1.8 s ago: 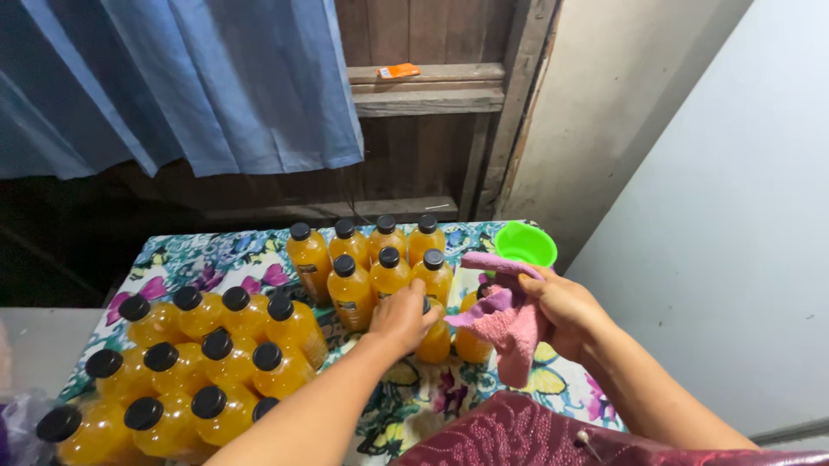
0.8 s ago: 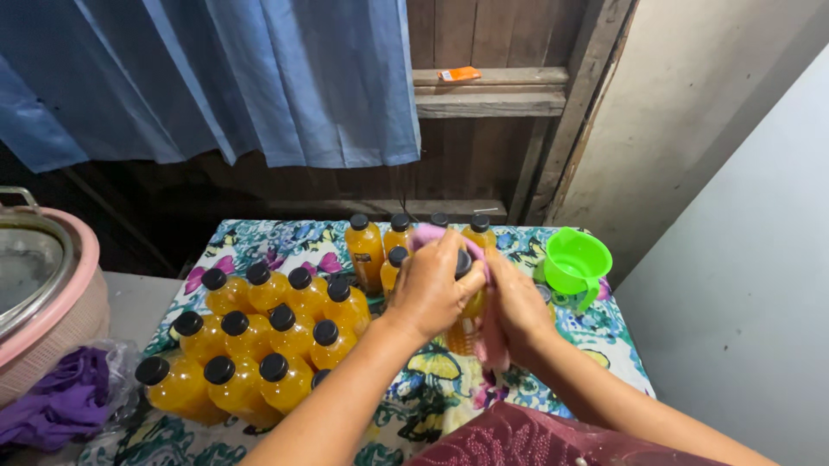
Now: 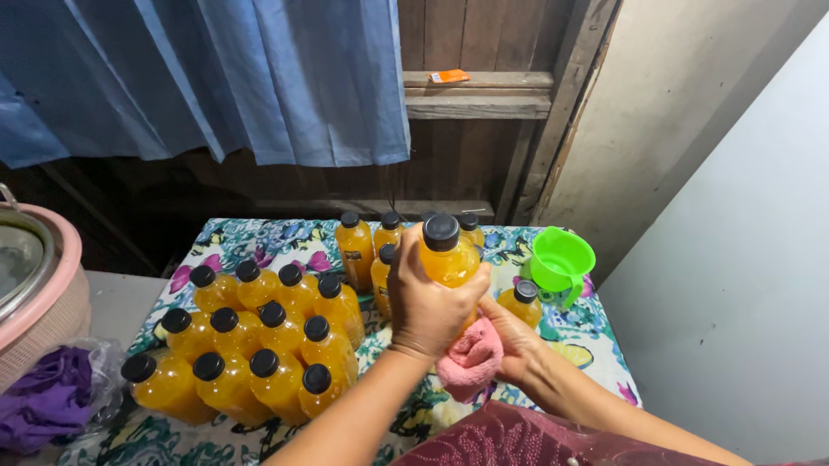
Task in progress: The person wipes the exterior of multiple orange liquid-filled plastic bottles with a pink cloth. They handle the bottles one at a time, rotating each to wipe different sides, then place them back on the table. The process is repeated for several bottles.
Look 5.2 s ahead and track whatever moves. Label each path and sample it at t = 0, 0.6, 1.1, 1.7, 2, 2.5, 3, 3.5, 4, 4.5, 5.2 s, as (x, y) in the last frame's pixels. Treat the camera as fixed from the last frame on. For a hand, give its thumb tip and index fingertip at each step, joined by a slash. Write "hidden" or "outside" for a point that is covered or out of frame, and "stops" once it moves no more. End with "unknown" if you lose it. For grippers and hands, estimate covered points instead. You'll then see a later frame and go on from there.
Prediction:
pink cloth: (471, 359) (475, 276) (477, 249) (483, 378) (480, 372) (485, 263) (488, 296) (491, 301) (486, 341) (477, 384) (466, 350)
orange juice bottle with black cap: (448, 274) (444, 295) (455, 295) (469, 288) (461, 280) (446, 299) (450, 320) (449, 318) (448, 307) (450, 303) (415, 335)
left hand: (490, 265)/(444, 229) (473, 292)/(452, 241) (483, 304)/(472, 239) (500, 294)/(481, 233) (519, 306)/(447, 240) (476, 315)/(446, 268) (482, 344)/(456, 289) (477, 345)/(468, 294) (476, 331)/(450, 264) (479, 326)/(451, 257) (439, 360)/(408, 313)
right hand: (469, 288)/(445, 294) (483, 231)/(451, 250) (487, 227)/(459, 237) (470, 298)/(439, 312) (478, 287)/(449, 290) (487, 225)/(462, 250) (450, 254)/(430, 242) (447, 260)/(426, 252) (478, 255)/(442, 272) (453, 325)/(438, 340) (438, 288)/(422, 299)

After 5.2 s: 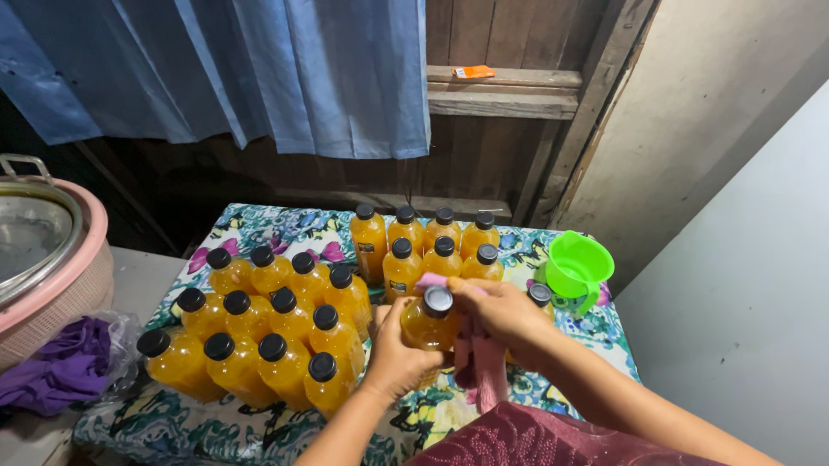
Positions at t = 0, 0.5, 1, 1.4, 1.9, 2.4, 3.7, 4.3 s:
pink cloth: (479, 347) (468, 375) (444, 352) (426, 338) (416, 337) (471, 329) (542, 362) (510, 316)
orange juice bottle with black cap: (429, 329) (411, 346) (368, 331) (355, 315) (347, 313) (365, 306) (390, 316) (390, 316)
orange juice bottle with black cap: (534, 315) (534, 315) (534, 315) (534, 315) (534, 315) (534, 315) (501, 343) (461, 328)
left hand: (451, 355)/(422, 306) (435, 375)/(416, 327) (410, 372)/(375, 321) (409, 372)/(370, 324) (408, 372)/(368, 324) (423, 368)/(391, 321) (471, 372)/(446, 327) (493, 336)/(474, 299)
right hand: (455, 283)/(438, 293) (424, 347)/(419, 318) (403, 324)/(395, 302) (388, 307)/(377, 294) (380, 310)/(369, 289) (428, 280)/(435, 270) (505, 309)/(507, 293) (469, 261)/(461, 243)

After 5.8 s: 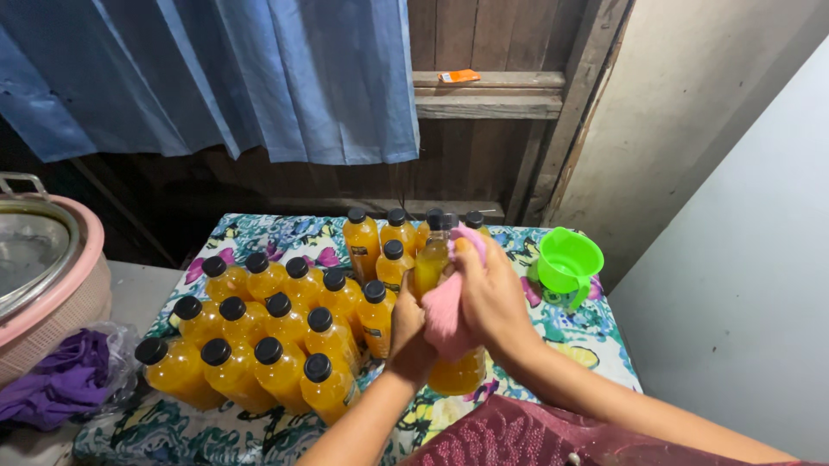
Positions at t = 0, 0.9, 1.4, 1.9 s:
pink cloth: (449, 300) (470, 298) (513, 274) (483, 258)
orange juice bottle with black cap: (448, 311) (459, 314) (446, 331) (445, 291)
left hand: (458, 290)/(443, 264) (449, 287)/(460, 256) (406, 259)/(490, 296) (436, 246)/(451, 249)
right hand: (468, 249)/(464, 233) (469, 242)/(455, 240) (484, 232)/(461, 255) (462, 209)/(456, 219)

